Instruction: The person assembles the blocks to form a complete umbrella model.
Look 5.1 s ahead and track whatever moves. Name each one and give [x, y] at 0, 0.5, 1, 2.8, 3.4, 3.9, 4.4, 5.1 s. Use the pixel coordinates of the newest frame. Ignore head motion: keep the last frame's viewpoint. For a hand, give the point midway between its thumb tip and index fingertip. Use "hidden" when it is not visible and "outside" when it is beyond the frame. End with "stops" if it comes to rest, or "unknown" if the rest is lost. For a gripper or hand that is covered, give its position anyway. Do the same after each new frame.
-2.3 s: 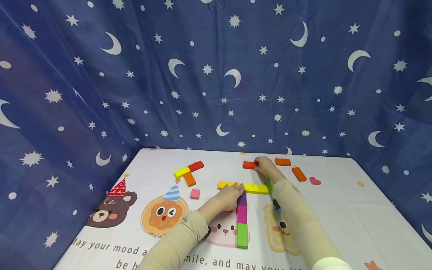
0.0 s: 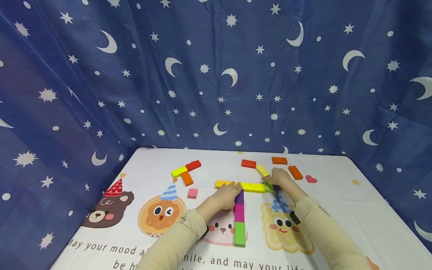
right hand: [268, 179] [266, 180] [267, 175] [251, 163] [251, 165] [250, 163] [261, 165] [257, 177]

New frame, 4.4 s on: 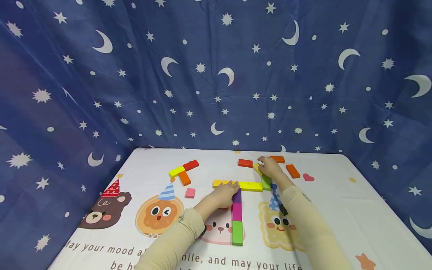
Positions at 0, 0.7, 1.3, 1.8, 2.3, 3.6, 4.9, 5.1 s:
left hand: [235, 192] [235, 192] [235, 192] [235, 193] [234, 192] [213, 180] [184, 177] [184, 177]
right hand: [258, 164] [255, 176] [252, 187] [247, 194] [245, 194] [240, 195] stops

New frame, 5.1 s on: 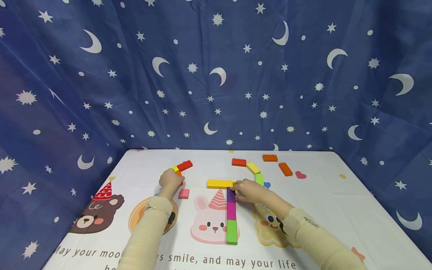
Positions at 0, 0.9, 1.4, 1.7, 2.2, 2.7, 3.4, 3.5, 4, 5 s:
orange rectangular block: [180, 178] [197, 176] [202, 177] stops
left hand: [178, 177] [197, 172] [202, 175] stops

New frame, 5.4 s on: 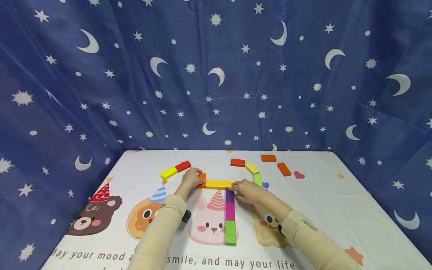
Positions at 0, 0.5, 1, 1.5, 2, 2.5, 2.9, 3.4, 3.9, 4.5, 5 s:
bright yellow rectangular block: [169, 173] [169, 173] [173, 168] [172, 171] [167, 166] [176, 162] [193, 162] [207, 164] [210, 162] stops
left hand: [203, 177] [202, 174] [176, 167] [170, 172] [166, 167] [175, 162] [191, 162] [207, 164] [210, 163] [211, 165] [210, 166]

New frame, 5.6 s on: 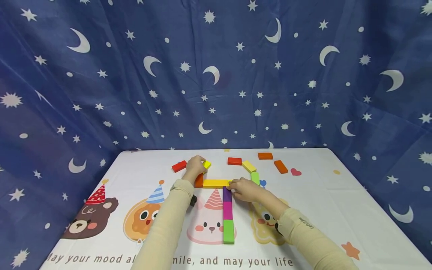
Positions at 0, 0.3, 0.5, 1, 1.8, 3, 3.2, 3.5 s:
red rectangular block: [179, 166] [179, 166] [179, 166] [183, 164] [187, 163] [215, 157] [217, 158] [220, 158]
left hand: [205, 166] [205, 164] [200, 161] [182, 164] [184, 166] [213, 159] [215, 159] [218, 159]

